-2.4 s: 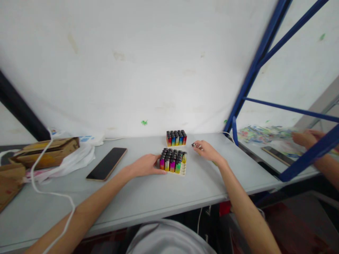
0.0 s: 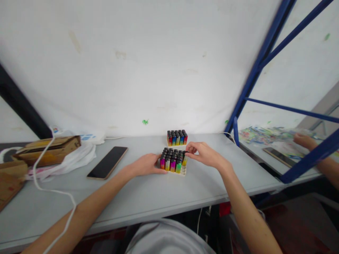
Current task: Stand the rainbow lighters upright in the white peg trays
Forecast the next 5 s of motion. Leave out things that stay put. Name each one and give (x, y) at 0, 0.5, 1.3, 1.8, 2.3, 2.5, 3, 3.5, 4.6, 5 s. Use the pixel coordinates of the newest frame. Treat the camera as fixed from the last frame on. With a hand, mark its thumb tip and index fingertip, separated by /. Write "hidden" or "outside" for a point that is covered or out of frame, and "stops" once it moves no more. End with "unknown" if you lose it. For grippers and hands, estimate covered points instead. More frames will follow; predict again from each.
green and yellow lighter: hidden hidden (214, 160) (200, 143) (196, 142) (196, 144) (190, 147) (185, 161) stops
right hand: (186, 154)/(187, 153) (186, 159)/(187, 158) (211, 158)/(209, 152) (197, 147)/(198, 145) (188, 139)/(194, 149) (189, 142)/(194, 150) (186, 142)/(188, 148) (185, 162)/(184, 159) (184, 168)/(185, 167) (184, 163)/(192, 167)

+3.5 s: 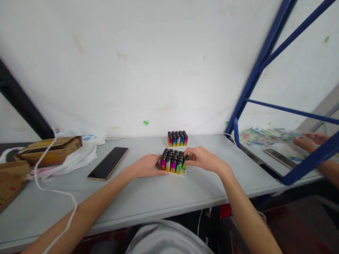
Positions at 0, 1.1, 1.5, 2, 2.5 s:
white peg tray of rainbow lighters: (173, 162) (174, 162) (174, 162) (175, 161) (179, 148)
green and yellow lighter: (185, 162) (186, 164) (186, 163) (186, 161) (188, 146)
left hand: (168, 173)/(163, 164) (168, 173)/(164, 165) (168, 174)/(164, 164) (170, 171)/(163, 164) (177, 158)/(169, 153)
right hand: (185, 163)/(184, 160) (185, 169)/(186, 168) (185, 164)/(193, 168) (195, 165)/(195, 167) (192, 159)/(190, 148)

